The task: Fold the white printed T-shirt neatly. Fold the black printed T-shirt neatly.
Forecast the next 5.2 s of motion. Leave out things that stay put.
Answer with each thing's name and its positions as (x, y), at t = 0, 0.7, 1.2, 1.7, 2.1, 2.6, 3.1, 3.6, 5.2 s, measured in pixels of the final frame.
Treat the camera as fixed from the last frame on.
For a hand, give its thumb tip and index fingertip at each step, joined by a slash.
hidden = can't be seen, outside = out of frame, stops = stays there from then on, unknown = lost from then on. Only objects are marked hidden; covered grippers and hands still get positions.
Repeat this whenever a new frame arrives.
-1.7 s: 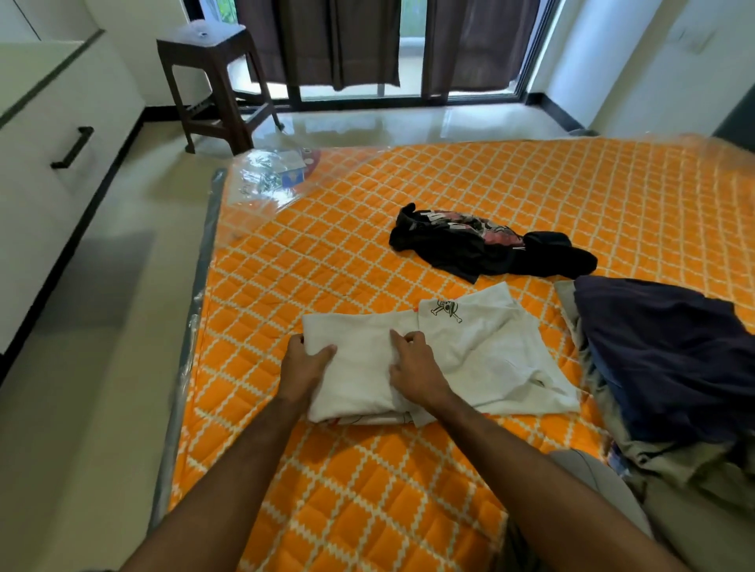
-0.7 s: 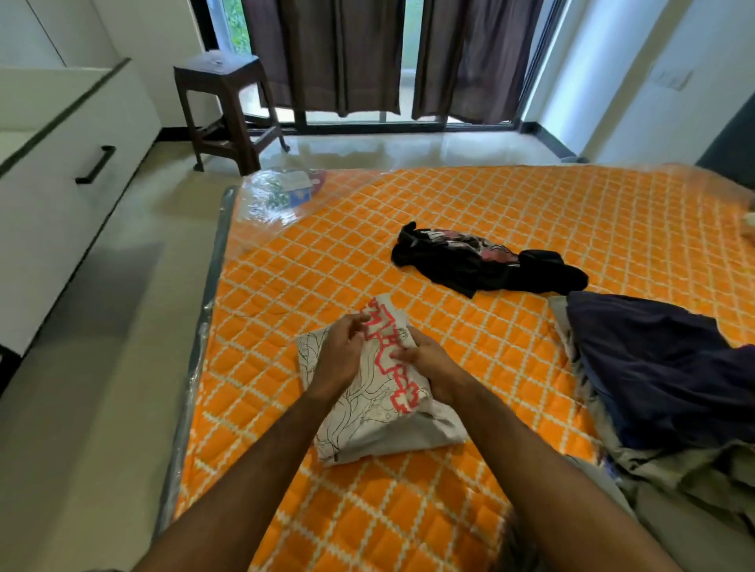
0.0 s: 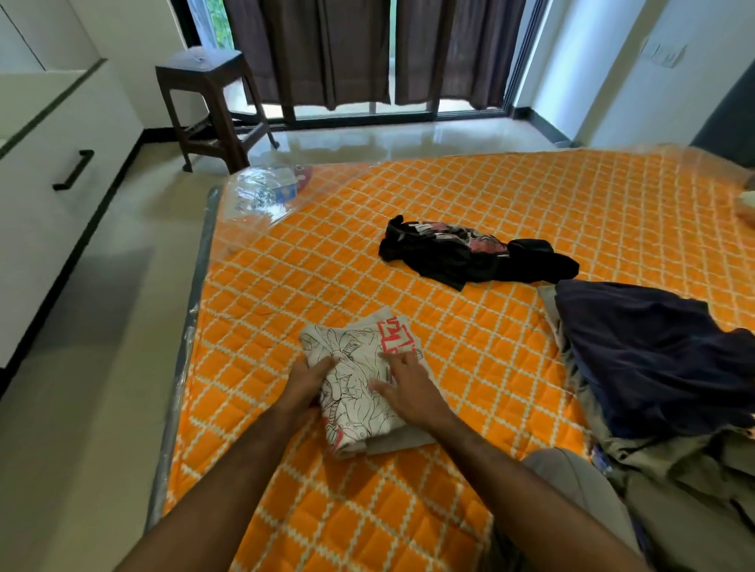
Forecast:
white printed T-shirt: (363, 383) (322, 388) (324, 415) (465, 335) (502, 336) (499, 334) (507, 351) stops
black printed T-shirt: (472, 254) (472, 254) (472, 254) (472, 254) (472, 254) (472, 254) (475, 251) (478, 245) (259, 249)
left hand: (339, 360)/(334, 360) (377, 463)/(374, 407) (278, 402)/(249, 403) (426, 317)/(417, 310) (482, 363)/(459, 330) (464, 337)/(465, 317) (451, 271)/(456, 244) (437, 226)/(435, 229) (120, 190)/(120, 193)
right hand: (372, 378)/(382, 352) (409, 348)/(382, 376) (376, 380)/(388, 382) (504, 317)/(504, 317) (482, 350)/(502, 324) (473, 334)/(493, 311) (473, 332)/(494, 310) (472, 338)/(491, 317) (506, 50)/(483, 56)

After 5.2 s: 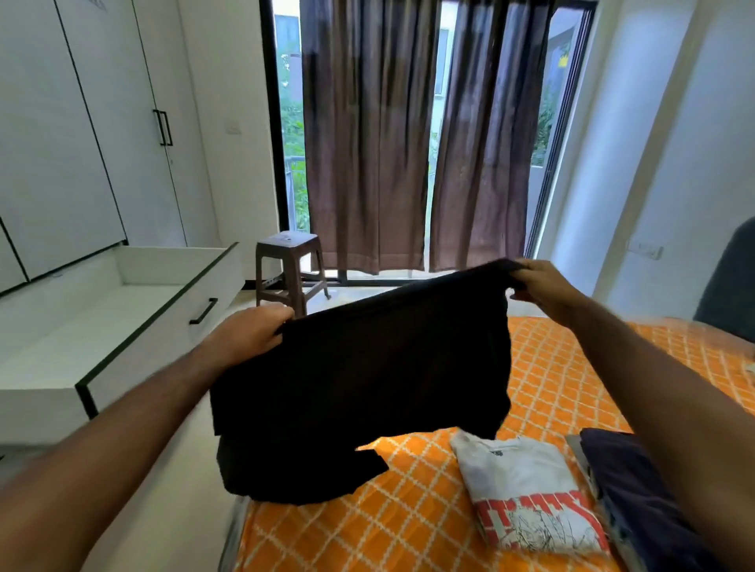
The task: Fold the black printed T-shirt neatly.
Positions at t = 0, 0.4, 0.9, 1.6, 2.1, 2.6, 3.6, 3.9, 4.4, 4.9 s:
black printed T-shirt: (366, 372) (390, 348) (402, 327) (403, 445) (403, 434) (394, 439) (395, 448) (393, 449) (386, 447) (386, 453)
left hand: (289, 332)/(289, 333) (252, 303)/(264, 299) (234, 238)/(251, 235) (296, 327)/(302, 324) (325, 329)/(323, 323) (380, 532)/(377, 500) (319, 515)/(330, 506) (267, 530)/(248, 534) (262, 501)/(269, 501) (288, 533)/(282, 532)
right hand: (507, 273)/(495, 276) (538, 249)/(522, 247) (580, 255)/(567, 258) (532, 354)/(534, 355) (500, 336)/(496, 334) (438, 511)/(430, 477) (402, 537)/(391, 508) (338, 563)/(343, 517) (351, 523)/(352, 500) outside/(354, 548)

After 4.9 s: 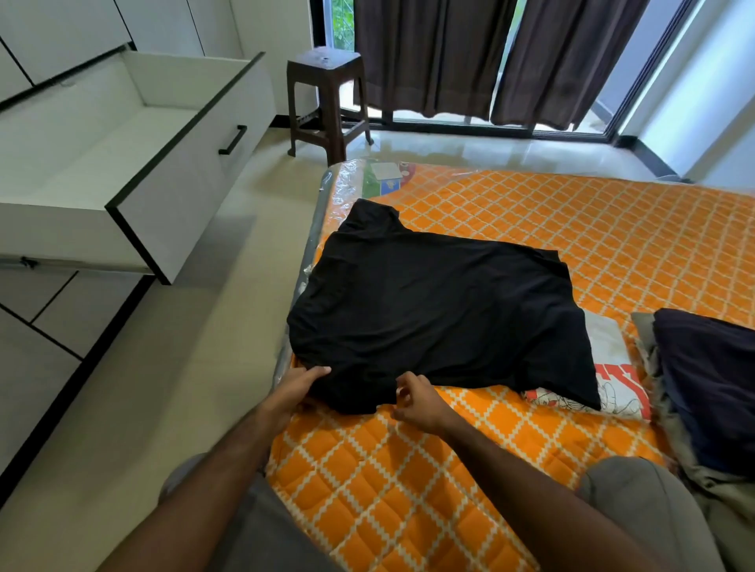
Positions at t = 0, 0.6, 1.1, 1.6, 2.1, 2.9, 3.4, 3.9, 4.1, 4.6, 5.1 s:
black printed T-shirt: (436, 309) (434, 305) (439, 308) (449, 308) (451, 327) (446, 299) (442, 301) (445, 334) (444, 333) (443, 332) (439, 347)
left hand: (334, 366)/(329, 364) (366, 416)/(355, 384) (364, 387)/(378, 359) (362, 367)/(358, 354) (328, 377)/(342, 370) (340, 312)/(310, 295) (315, 316)/(294, 319) (305, 364)/(313, 331) (352, 369)/(363, 340) (379, 299)/(382, 282) (385, 290)/(408, 265)
right hand: (391, 412)/(394, 385) (466, 388)/(455, 370) (552, 385)/(551, 372) (598, 376)/(588, 376) (630, 403)/(613, 404) (574, 341)/(592, 343) (599, 337)/(606, 342) (598, 375)/(606, 366) (552, 368)/(558, 349) (528, 318)/(521, 297) (516, 309)/(525, 279)

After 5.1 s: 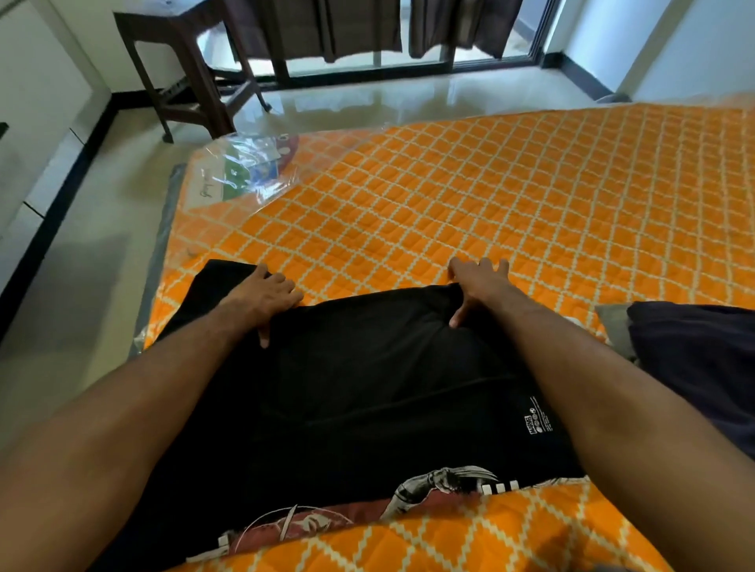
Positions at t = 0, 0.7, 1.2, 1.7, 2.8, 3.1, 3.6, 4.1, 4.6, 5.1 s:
black printed T-shirt: (354, 407) (350, 415) (349, 436) (347, 450) (320, 462) (326, 454) (322, 463) (322, 458) (313, 446) (330, 440)
left hand: (263, 344)/(294, 295) (200, 312)/(220, 298) (171, 431)/(204, 381) (131, 491)/(123, 487) (90, 478)/(79, 499) (84, 494)/(88, 498) (108, 528)/(86, 485) (195, 490)/(186, 456) (311, 488)/(324, 454) (472, 462)/(484, 412)
right hand: (448, 327)/(455, 279) (523, 309)/(515, 307) (561, 391)/(534, 349) (349, 437)/(330, 419) (148, 518)/(165, 459) (185, 495)/(172, 462) (145, 546)/(155, 494) (302, 475)/(292, 467) (486, 429)/(482, 408) (547, 361)/(570, 374)

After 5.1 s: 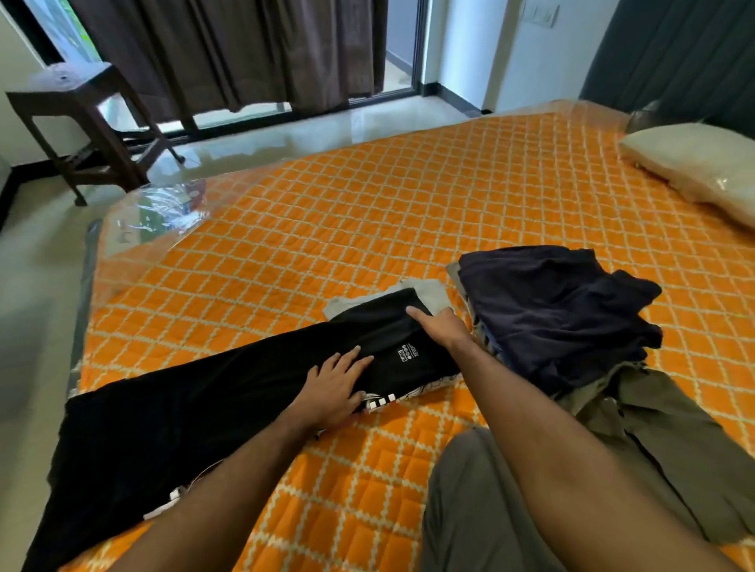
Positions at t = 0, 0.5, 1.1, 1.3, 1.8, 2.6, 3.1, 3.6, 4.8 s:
black printed T-shirt: (254, 401) (228, 406) (182, 433) (177, 435) (191, 429) (234, 414) (240, 441) (245, 443) (212, 469)
left hand: (364, 391)/(370, 354) (349, 370)/(338, 353) (184, 403)/(172, 404) (170, 437)/(157, 390) (185, 415)/(171, 370) (284, 415)/(268, 374) (154, 407)/(202, 408) (191, 471)/(174, 432) (160, 481)/(162, 476)
right hand: (404, 307)/(435, 318) (365, 304)/(367, 295) (181, 435)/(184, 415) (258, 394)/(263, 381) (284, 382)/(303, 378) (312, 315)/(305, 316) (178, 441)/(183, 419) (285, 399)/(311, 385) (266, 502)/(258, 489)

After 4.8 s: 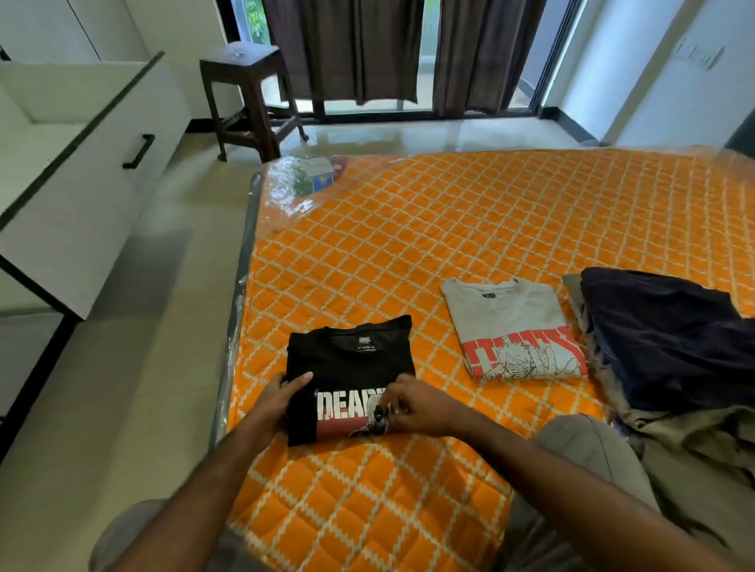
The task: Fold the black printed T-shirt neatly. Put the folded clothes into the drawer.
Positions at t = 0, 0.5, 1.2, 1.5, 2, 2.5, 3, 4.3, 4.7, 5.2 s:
white printed T-shirt: (513, 330) (513, 330) (513, 330) (527, 369) (472, 324) (220, 154) outside (17, 188) (57, 249) outside
black printed T-shirt: (350, 380) (373, 378) (520, 321) (511, 327) (463, 288) (214, 120) outside outside outside (10, 247)
left hand: (315, 375)/(307, 375) (341, 367)/(343, 363) (487, 318)/(484, 310) (480, 324)/(455, 324) (437, 282)/(442, 291) (164, 116)/(183, 131) outside outside outside (15, 270)/outside
right hand: (390, 417)/(383, 407) (396, 371)/(397, 373) (551, 320)/(569, 307) (543, 319)/(559, 332) (484, 276)/(480, 289) (239, 106)/(250, 132) outside outside (27, 208)/(31, 219) (67, 231)/(23, 216)

